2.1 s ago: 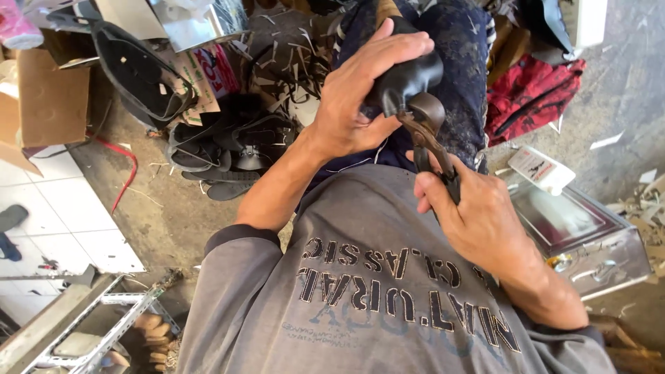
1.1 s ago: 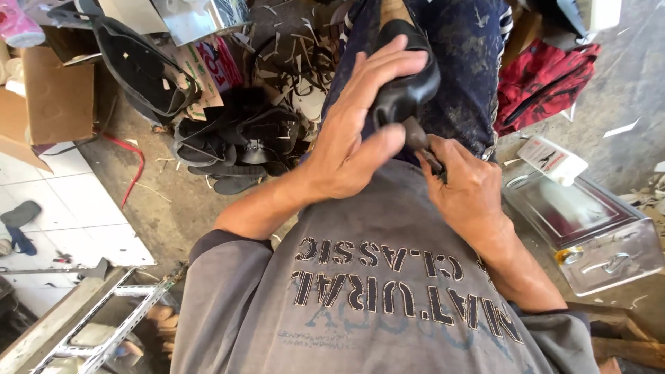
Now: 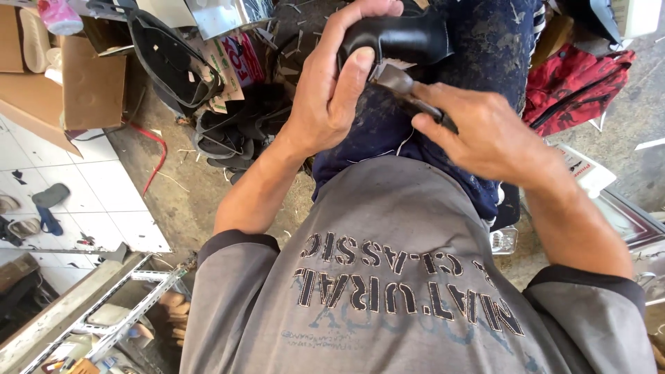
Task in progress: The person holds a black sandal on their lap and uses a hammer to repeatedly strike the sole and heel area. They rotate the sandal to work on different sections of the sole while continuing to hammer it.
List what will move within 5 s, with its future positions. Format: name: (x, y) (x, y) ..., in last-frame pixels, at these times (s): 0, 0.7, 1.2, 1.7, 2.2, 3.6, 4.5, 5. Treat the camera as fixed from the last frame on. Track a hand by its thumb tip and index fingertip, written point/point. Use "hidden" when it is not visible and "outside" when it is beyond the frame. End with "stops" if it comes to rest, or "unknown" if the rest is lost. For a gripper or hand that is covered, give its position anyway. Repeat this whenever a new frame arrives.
black sandal on a wooden last: (397, 39) (408, 45) (419, 69) (401, 56) (396, 38) (412, 77) (384, 78) (432, 24)
metal lasting pliers: (409, 93) (437, 103) (443, 138) (422, 94) (426, 102) (432, 133) (397, 112) (459, 173)
left hand: (362, 54)/(386, 7) (381, 60)/(408, 18) (407, 93)/(431, 52) (372, 66)/(384, 22) (349, 28)/outside (399, 92)/(413, 59) (367, 89)/(367, 81) (437, 29)/outside
right hand: (418, 121)/(412, 88) (474, 119)/(463, 89) (465, 166)/(472, 139) (433, 120)/(425, 93) (436, 127)/(428, 102) (449, 148)/(453, 128) (386, 131)/(387, 140) unknown

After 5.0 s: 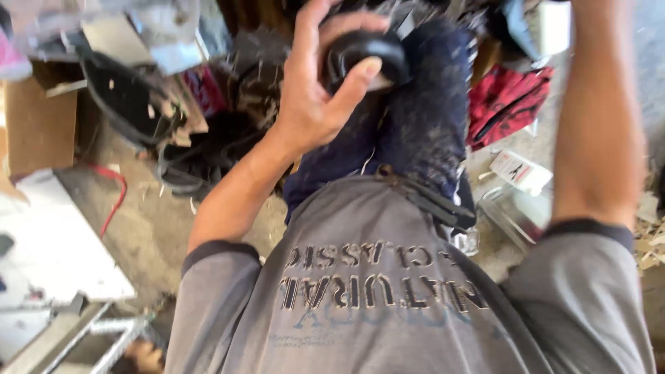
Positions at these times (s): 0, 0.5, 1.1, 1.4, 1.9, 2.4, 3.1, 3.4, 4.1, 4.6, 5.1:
black sandal on a wooden last: (368, 60) (386, 29) (384, 49) (392, 47) (366, 94) (375, 114) (351, 120) (351, 118) (349, 114) stops
cobbler's hammer with wooden handle: hidden hidden (520, 48) (546, 23) (464, 164) (464, 128) (399, 133) (401, 130) (396, 124) (408, 128) (410, 137)
left hand: (373, 65)/outside (401, 42)/outside (413, 53)/outside (408, 55)/outside (333, 69)/(305, 26) (360, 107)/(335, 68) (348, 114)/(318, 73) (346, 110)/(314, 69) (350, 102)/(315, 65) (349, 100)/(316, 64) (339, 98)/(304, 61)

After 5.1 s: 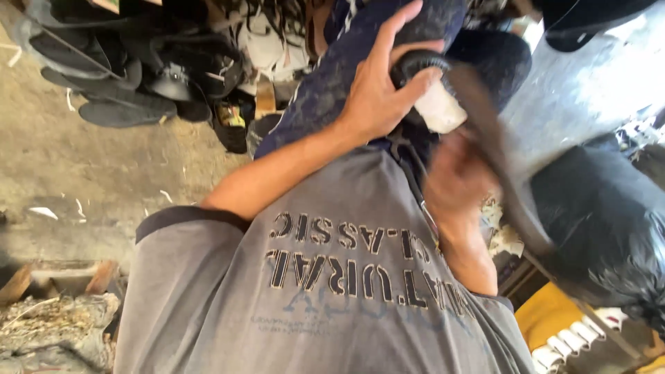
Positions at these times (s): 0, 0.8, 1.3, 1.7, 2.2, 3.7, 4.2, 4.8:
black sandal on a wooden last: (430, 91) (421, 81) (428, 85) (463, 109) (476, 140) (472, 84) (433, 68) (389, 46)
cobbler's hammer with wooden handle: (494, 145) (465, 90) (505, 124) (594, 115) (567, 195) (523, 136) hidden hidden
left hand: (433, 73)/(414, 9) (421, 73)/(422, 38) (413, 71)/(412, 19) (471, 132)/(514, 44) (472, 159)/(507, 84) (441, 101)/(441, 69) (408, 96)/(417, 93) outside
right hand: (452, 134)/(454, 131) (445, 107)/(458, 93) (467, 110)/(459, 121) (552, 125)/(568, 112) (540, 195)/(542, 186) (511, 136)/(501, 140) unknown

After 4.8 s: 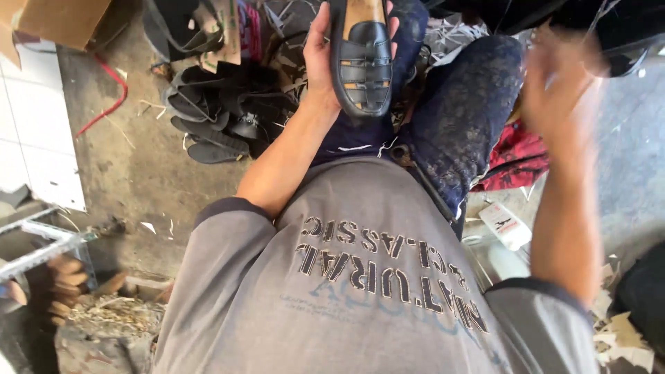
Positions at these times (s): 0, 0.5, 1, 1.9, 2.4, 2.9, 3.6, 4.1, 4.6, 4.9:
black sandal on a wooden last: (364, 54) (357, 64) (366, 66) (394, 88) (439, 76) (440, 77) (450, 70) (469, 57) stops
metal lasting pliers: (426, 182) (424, 175) (476, 165) (475, 174) (499, 140) (492, 124) (491, 119) (478, 112) (494, 112) (487, 122)
left hand: (327, 6)/outside (320, 11)/(371, 4) (334, 13)/(382, 8) (379, 27)/(432, 29) (421, 63)/(407, 62) (456, 27)/(454, 16) (461, 66)/(477, 28) (473, 80)/(500, 24) (469, 79)/(495, 28) (476, 90)/(495, 37)
right hand: (534, 58)/(533, 55) (431, 187)/(446, 183) (463, 173)/(453, 164) (426, 177)/(434, 172) (460, 151)/(467, 140) (452, 142)/(457, 134) (455, 141)/(459, 133) (467, 147)/(456, 138) (484, 153)/(473, 163) (478, 160)/(463, 166)

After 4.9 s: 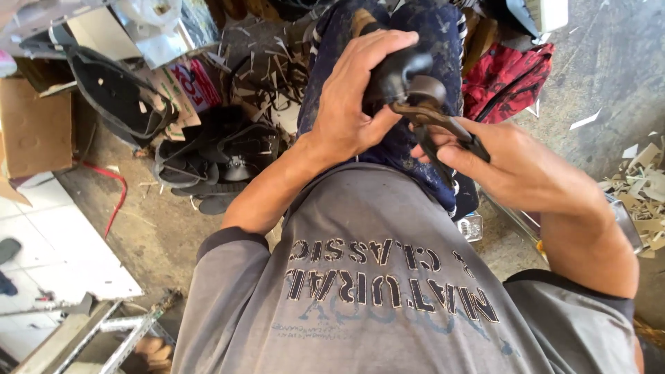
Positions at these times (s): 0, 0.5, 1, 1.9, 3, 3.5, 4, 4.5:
black sandal on a wooden last: (393, 69) (384, 59) (382, 58) (378, 47) (374, 67) (354, 49) (352, 46) (375, 76)
metal lasting pliers: (434, 121) (415, 106) (413, 102) (405, 101) (397, 132) (385, 109) (393, 86) (407, 131)
left hand: (410, 95)/(403, 42) (393, 86)/(399, 37) (389, 81)/(376, 21) (383, 76)/(380, 7) (370, 91)/(381, 48) (333, 54)/(346, 26) (331, 54)/(353, 20) (365, 88)/(375, 57)
right hand: (444, 153)/(435, 159) (426, 125)/(424, 109) (422, 126)/(426, 130) (415, 132)/(428, 108) (409, 143)/(407, 127) (400, 129)/(394, 106) (425, 106)/(417, 81) (444, 139)/(438, 123)

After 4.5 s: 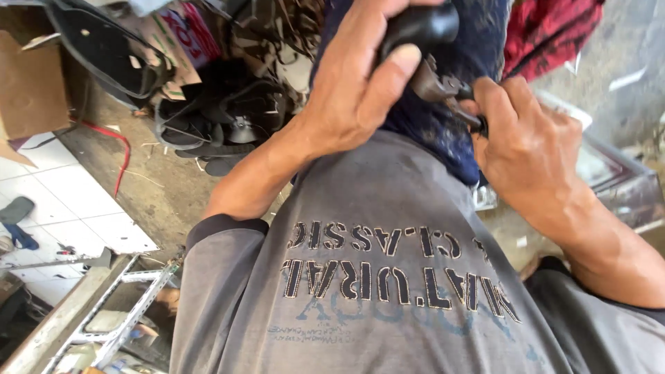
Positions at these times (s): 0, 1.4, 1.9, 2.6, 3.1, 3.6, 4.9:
black sandal on a wooden last: (418, 27) (384, 34) (384, 21) outside (418, 1) (418, 2) (360, 57)
metal lasting pliers: (449, 100) (405, 95) (438, 141) stops
cobbler's hammer with wooden handle: hidden hidden hidden outside outside outside (421, 49)
left hand: (405, 45)/(419, 0) (367, 45)/(384, 1) (393, 36)/outside (439, 2)/outside (441, 12)/outside (437, 16)/outside (349, 37)/outside
right hand: (484, 105)/(480, 86) (412, 105)/(419, 101) (496, 100)/(495, 66) outside (567, 2)/outside (563, 4)/outside (396, 78)/(407, 64)

